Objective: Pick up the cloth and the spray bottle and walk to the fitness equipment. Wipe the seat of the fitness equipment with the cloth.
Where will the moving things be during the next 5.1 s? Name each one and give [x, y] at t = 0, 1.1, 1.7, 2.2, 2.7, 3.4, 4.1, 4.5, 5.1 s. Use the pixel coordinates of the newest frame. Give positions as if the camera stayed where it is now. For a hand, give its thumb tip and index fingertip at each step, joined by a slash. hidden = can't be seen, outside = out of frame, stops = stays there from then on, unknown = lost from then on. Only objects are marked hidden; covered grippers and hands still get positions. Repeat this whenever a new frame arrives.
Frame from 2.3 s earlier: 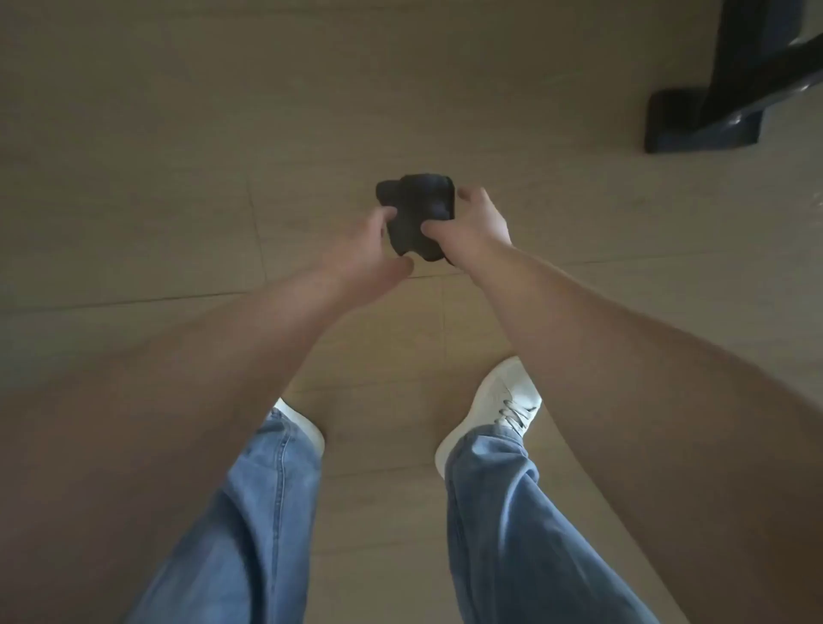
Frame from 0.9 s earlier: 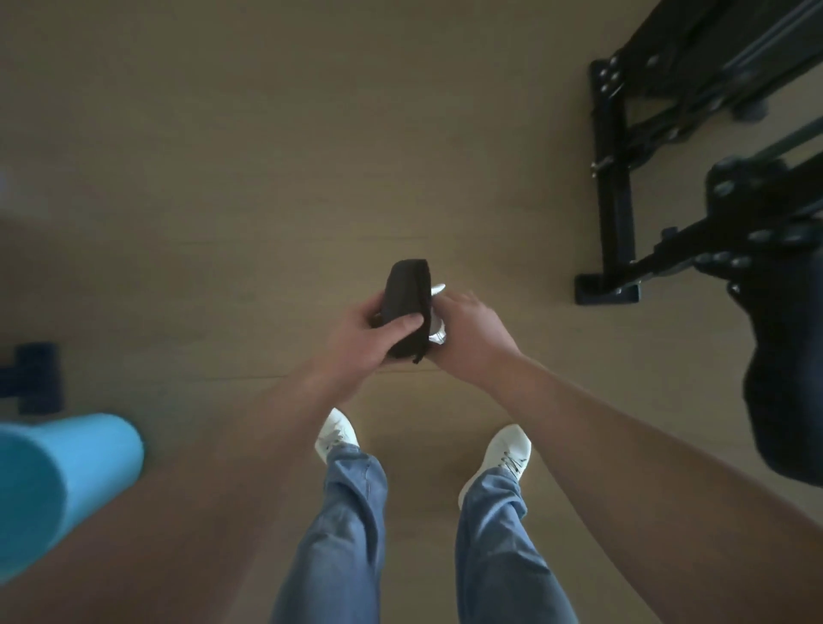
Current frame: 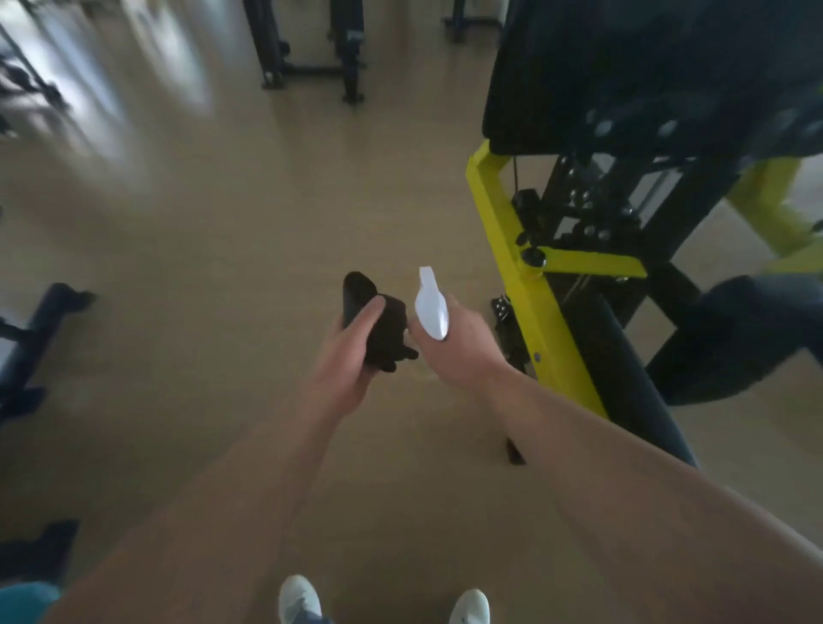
dark cleaning cloth: [377, 324] [776, 359] outside outside outside [769, 460] [667, 450] [651, 450] [634, 452]
clear spray bottle with white nozzle: [431, 322] [765, 461] outside outside outside [748, 497] [641, 471] [632, 470] [621, 471]
left hand: [383, 303]/[394, 313] [812, 529]/[760, 388] outside outside outside [762, 461]/[725, 454] [645, 449]/[638, 443] [640, 448]/[624, 440] [626, 447]/[613, 441]
right hand: [412, 317]/[423, 312] [729, 410]/[743, 384] outside outside outside [779, 449]/[754, 443] [659, 461]/[651, 429] [630, 463]/[634, 429] [623, 469]/[604, 439]

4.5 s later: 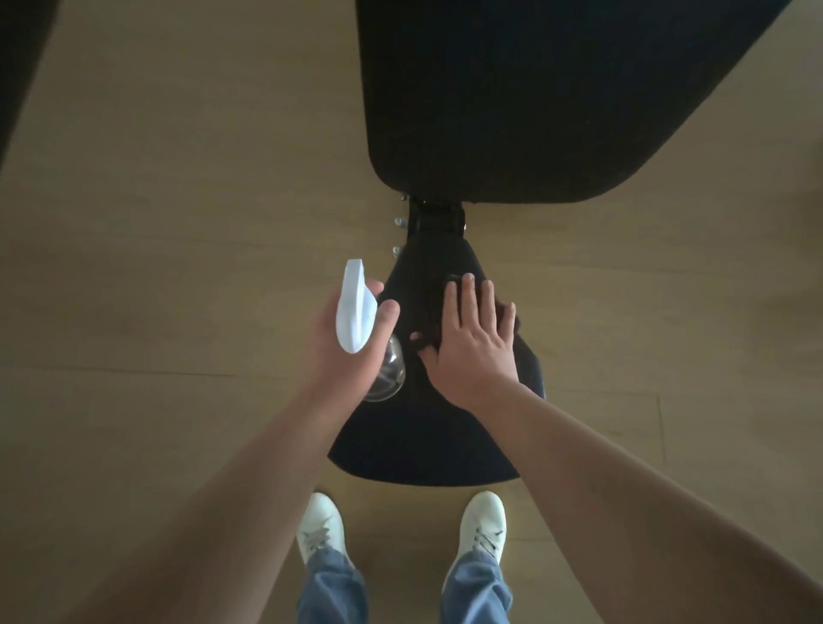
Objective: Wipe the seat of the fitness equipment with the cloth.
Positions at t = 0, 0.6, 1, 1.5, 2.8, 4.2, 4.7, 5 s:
dark cleaning cloth: [467, 315] [431, 315] [441, 267] [400, 312] [450, 365] [513, 324] [538, 349] [486, 271]
clear spray bottle with white nozzle: [368, 338] [343, 336] [341, 320] [313, 336] [302, 378] [425, 368] [435, 358] [422, 328]
left hand: [393, 301]/[382, 286] [365, 295]/[354, 282] [364, 282]/[351, 270] [329, 309]/[321, 295] [332, 359]/[319, 331] [466, 346]/[440, 310] [474, 334]/[451, 302] [457, 300]/[428, 276]
right hand: [421, 331]/[457, 280] [400, 338]/[391, 287] [413, 280]/[416, 231] [377, 330]/[363, 284] [410, 369]/[427, 319] [506, 332]/[523, 308] [539, 346]/[526, 354] [487, 271]/[480, 284]

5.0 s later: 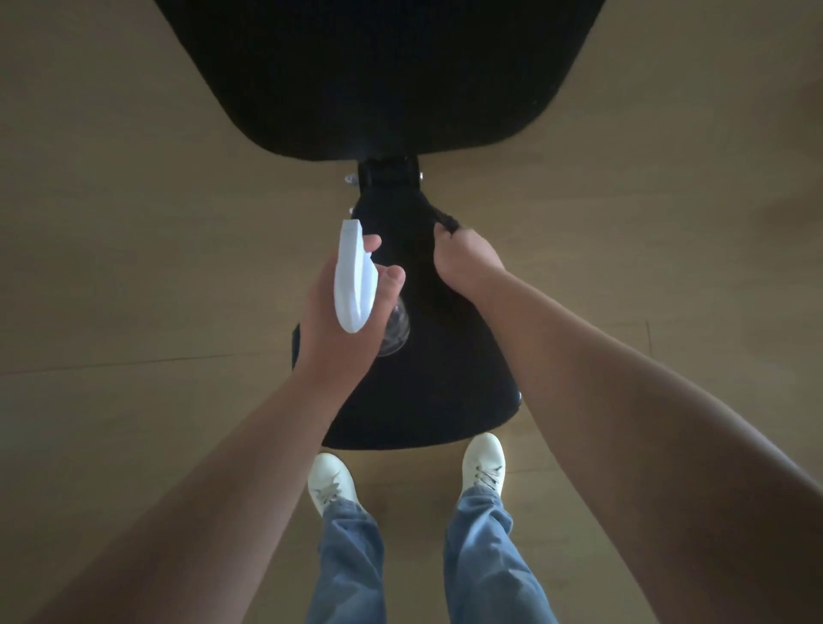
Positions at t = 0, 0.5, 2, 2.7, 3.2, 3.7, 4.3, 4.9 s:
dark cleaning cloth: [446, 224] [356, 210] [291, 373] [289, 380] [353, 423] [460, 441] [501, 320] [525, 353]
clear spray bottle with white nozzle: [369, 300] [301, 296] [176, 360] [163, 397] [235, 408] [303, 391] [373, 374] [403, 423]
left hand: [398, 267]/[372, 242] [320, 261]/[300, 235] [195, 322]/[177, 299] [181, 366]/[163, 341] [269, 383]/[260, 354] [332, 357]/[326, 322] [397, 335]/[391, 311] [422, 384]/[408, 356]
right hand: [446, 224]/[443, 238] [342, 223]/[338, 200] [291, 422]/[307, 413] [286, 423]/[316, 424] [387, 463]/[365, 455] [469, 482]/[447, 462] [507, 336]/[496, 297] [529, 334]/[511, 336]

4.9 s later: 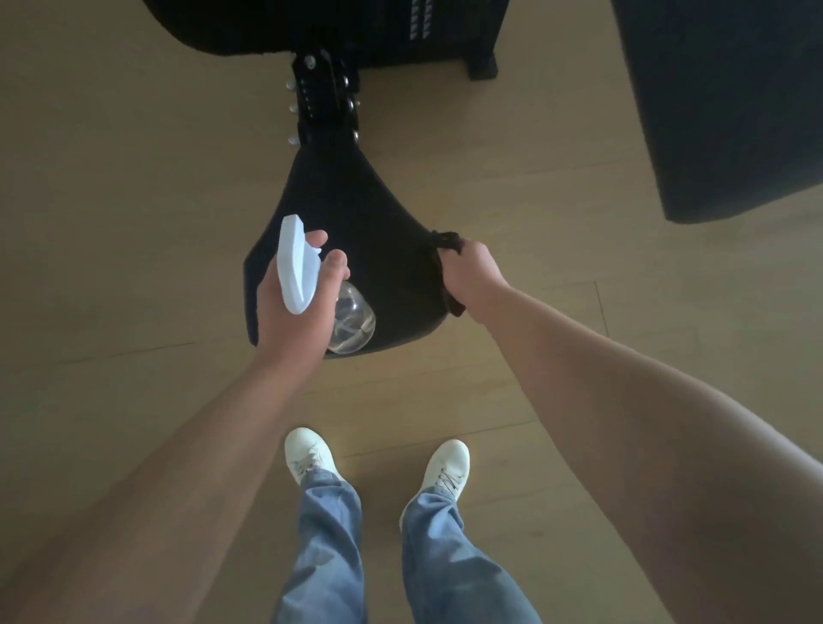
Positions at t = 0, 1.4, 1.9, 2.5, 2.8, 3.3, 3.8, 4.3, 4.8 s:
dark cleaning cloth: [446, 264] [394, 345] [292, 356] [363, 275] [354, 297] [345, 235] [325, 170] [299, 330] [373, 211]
clear spray bottle with white nozzle: [323, 291] [200, 310] [197, 309] [195, 312] [195, 299] [211, 238] [203, 243] [184, 295] [245, 265]
left hand: [334, 251]/[324, 235] [208, 269]/[207, 257] [209, 269]/[207, 255] [210, 273]/[209, 256] [209, 257]/[207, 246] [226, 200]/[222, 188] [217, 207]/[209, 192] [195, 254]/[195, 243] [263, 227]/[256, 214]
right hand: [446, 244]/[434, 252] [418, 327]/[409, 318] [309, 340]/[291, 348] [367, 321]/[360, 258] [326, 320]/[335, 272] [312, 250]/[322, 204] [295, 186]/[296, 137] [296, 379]/[257, 328] [346, 218]/[358, 179]

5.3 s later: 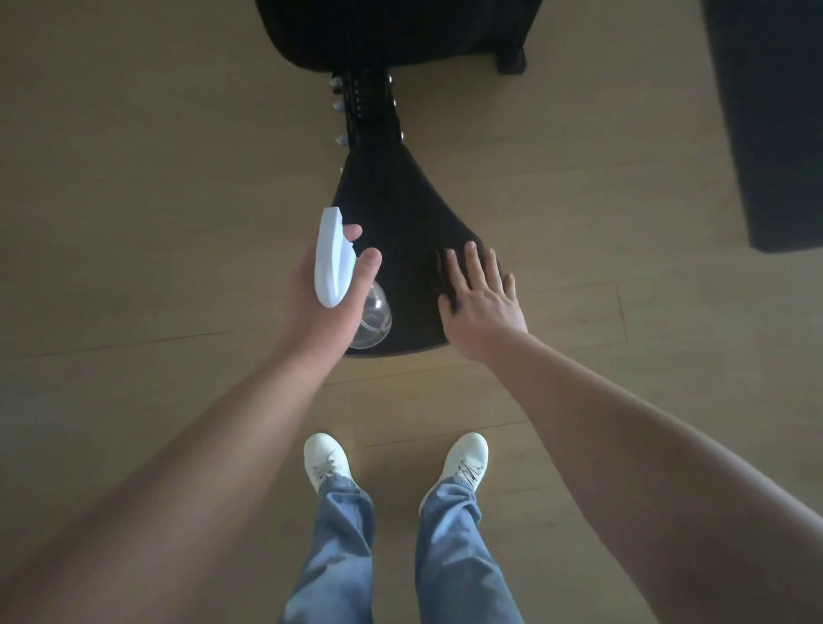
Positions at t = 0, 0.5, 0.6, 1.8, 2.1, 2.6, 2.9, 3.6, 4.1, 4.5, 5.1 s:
dark cleaning cloth: [468, 278] [416, 309] [423, 282] hidden hidden outside hidden outside outside outside outside
clear spray bottle with white nozzle: [350, 287] [294, 291] [275, 275] outside outside outside outside outside [29, 32] outside [50, 26]
left hand: [372, 246]/[360, 229] [329, 220]/[308, 195] [312, 200]/[292, 171] unknown
right hand: [445, 294]/[454, 249] [420, 271]/[408, 285] [443, 229]/[428, 250] unknown

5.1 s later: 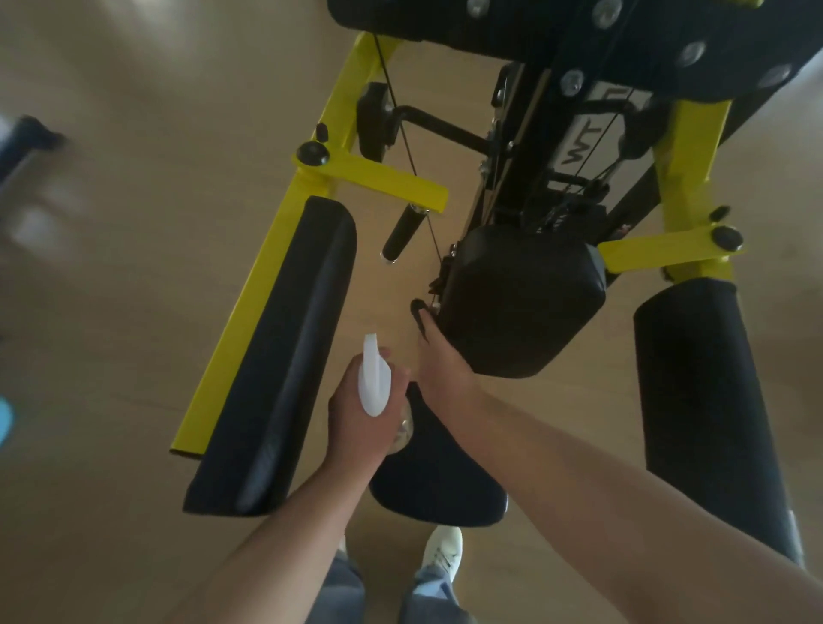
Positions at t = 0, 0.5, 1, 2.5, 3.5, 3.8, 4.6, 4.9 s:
dark cleaning cloth: [420, 319] [462, 464] [640, 324] [563, 359] [514, 345] [499, 307] [478, 293] [476, 362]
clear spray bottle with white nozzle: [382, 398] [412, 399] [455, 396] [472, 413] [422, 429] [421, 409] [410, 390] [423, 406]
left hand: [406, 370]/[390, 354] [437, 372]/[421, 350] [488, 365]/[467, 341] [493, 392]/[489, 376] [448, 410]/[437, 393] [443, 386]/[432, 367] [430, 365]/[414, 346] [445, 386]/[430, 369]
right hand: [450, 387]/[439, 347] [465, 420]/[464, 434] [649, 324]/[646, 305] [548, 355]/[525, 359] [469, 353]/[498, 319] [468, 325]/[474, 289] [455, 311]/[443, 277] [479, 384]/[451, 353]

